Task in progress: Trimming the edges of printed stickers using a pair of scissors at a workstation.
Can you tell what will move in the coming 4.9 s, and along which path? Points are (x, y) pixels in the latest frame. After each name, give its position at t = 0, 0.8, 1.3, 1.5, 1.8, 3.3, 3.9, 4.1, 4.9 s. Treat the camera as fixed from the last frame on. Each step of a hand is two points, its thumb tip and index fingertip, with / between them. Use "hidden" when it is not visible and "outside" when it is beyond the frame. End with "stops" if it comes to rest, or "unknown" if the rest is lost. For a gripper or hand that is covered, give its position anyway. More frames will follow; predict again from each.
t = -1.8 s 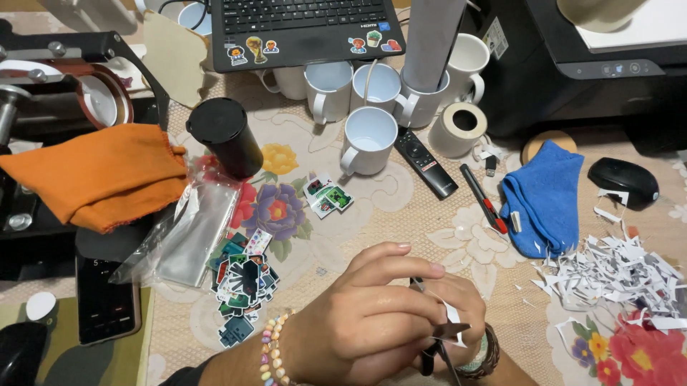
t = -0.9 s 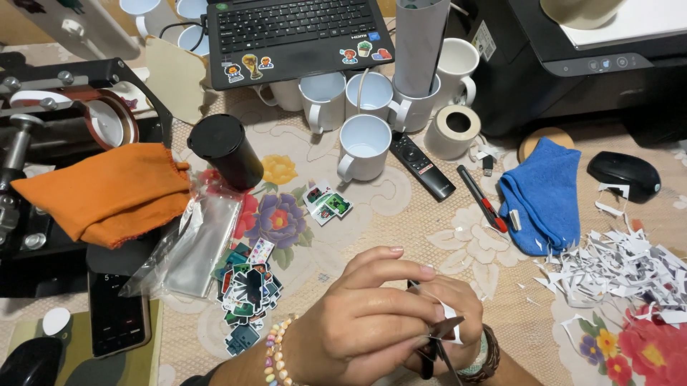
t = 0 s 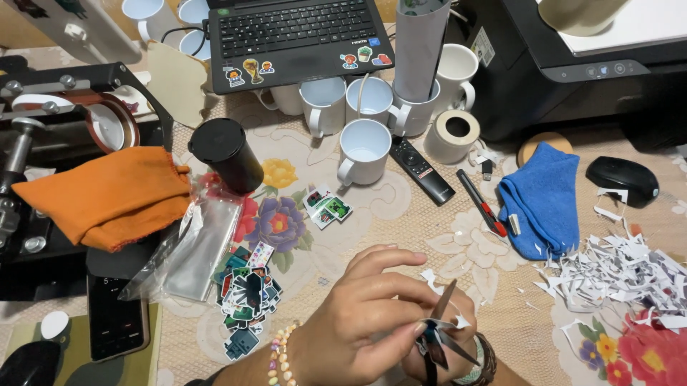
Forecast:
black-handled scissors: (437, 328) (435, 312) (434, 310) (433, 307) (431, 305) (427, 278) (424, 277) (417, 278) (411, 281)
Minecraft Steve character sticker: (434, 341) (430, 329) (423, 323) (419, 322) (412, 318) (408, 273) (403, 268) (395, 262) (389, 258)
left hand: (418, 323)/(428, 321) (417, 309)/(426, 313) (414, 301)/(416, 303) (409, 297)/(411, 299) (404, 294)/(405, 297) (410, 269)/(410, 263) (404, 264)/(401, 265) (398, 259)/(394, 261) (401, 254)/(397, 281)
right hand: (385, 332)/(411, 325) (396, 322)/(423, 331) (402, 319)/(408, 315) (400, 323)/(402, 310) (400, 319)/(400, 312) (396, 297)/(405, 293) (394, 298)/(404, 304) (389, 300)/(405, 311) (381, 301)/(396, 310)

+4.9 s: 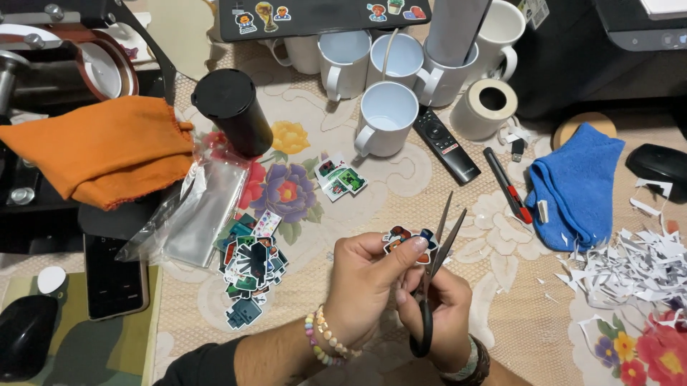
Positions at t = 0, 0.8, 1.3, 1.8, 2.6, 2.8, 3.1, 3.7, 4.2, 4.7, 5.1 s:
left hand: (425, 242)/(418, 271) (425, 245)/(424, 264) (423, 244)/(420, 268) (424, 244)/(421, 266) (426, 239)/(411, 272) (427, 237)/(411, 272) (426, 236)/(410, 270) (421, 242)/(414, 257) (429, 242)/(402, 270) (427, 238)/(409, 273) (424, 245)/(413, 266)

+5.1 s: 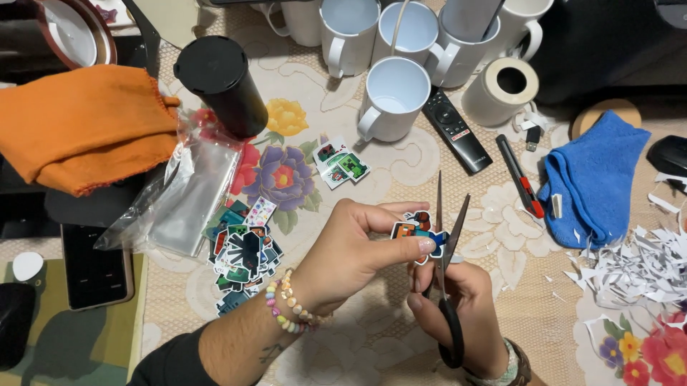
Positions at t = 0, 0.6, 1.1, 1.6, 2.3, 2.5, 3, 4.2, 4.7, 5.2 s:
black-handled scissors: (442, 269) (443, 282) (444, 280) (444, 272) (448, 269) (447, 268) (447, 265) (463, 234) (452, 234) (438, 235)
Minecraft Steve character sticker: (420, 235) (413, 243) (414, 245) (416, 238) (423, 246) (425, 248) (429, 248) (419, 241) (427, 223) (295, 233)
left hand: (433, 244)/(421, 268) (424, 257)/(423, 256) (424, 258)/(423, 258) (431, 257)/(419, 247) (430, 244)/(425, 252) (433, 245)/(431, 250) (437, 246)/(435, 248) (424, 239)/(413, 240) (422, 213)/(420, 214) (293, 217)/(282, 217)
right hand: (408, 294)/(424, 295) (422, 312)/(440, 316) (420, 313)/(439, 314) (420, 301)/(439, 303) (416, 297)/(436, 299) (413, 292)/(432, 296) (413, 282)/(429, 290) (422, 252)/(443, 250) (421, 236)/(440, 238) (407, 242)/(422, 243)

